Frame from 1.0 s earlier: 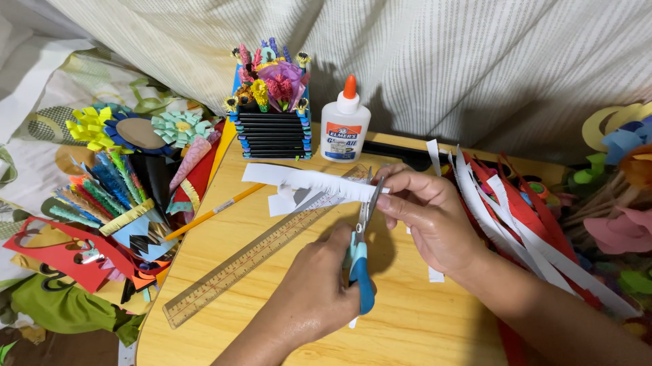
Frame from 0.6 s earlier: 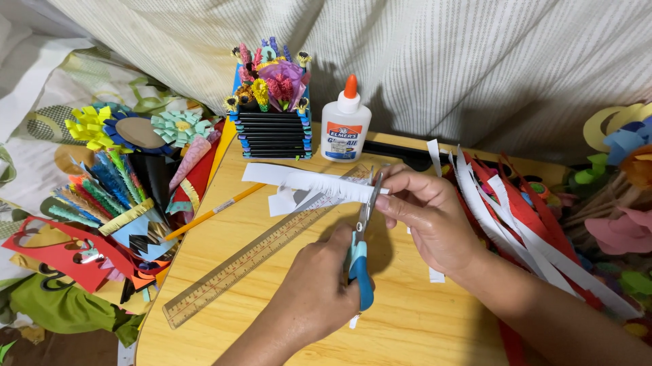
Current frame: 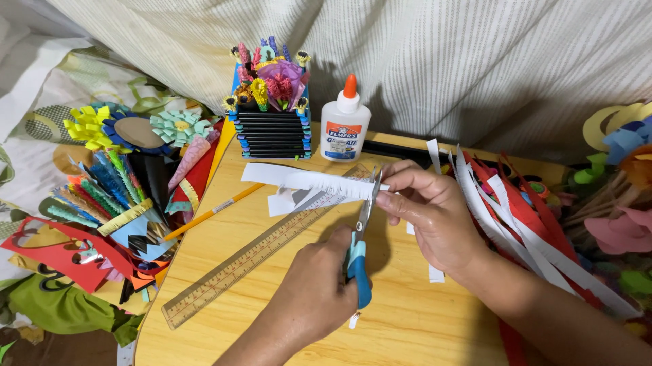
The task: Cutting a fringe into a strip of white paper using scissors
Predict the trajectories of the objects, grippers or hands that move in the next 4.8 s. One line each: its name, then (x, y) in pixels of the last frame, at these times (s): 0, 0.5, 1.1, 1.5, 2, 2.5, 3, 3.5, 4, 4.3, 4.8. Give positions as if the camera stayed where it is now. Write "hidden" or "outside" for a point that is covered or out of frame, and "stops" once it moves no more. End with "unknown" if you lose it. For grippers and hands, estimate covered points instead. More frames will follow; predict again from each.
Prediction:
fringed white paper strip: (330, 183) (329, 182) (329, 171) (330, 175) (331, 182) (332, 173) (333, 172) (334, 172) (334, 172) (333, 170) (331, 179)

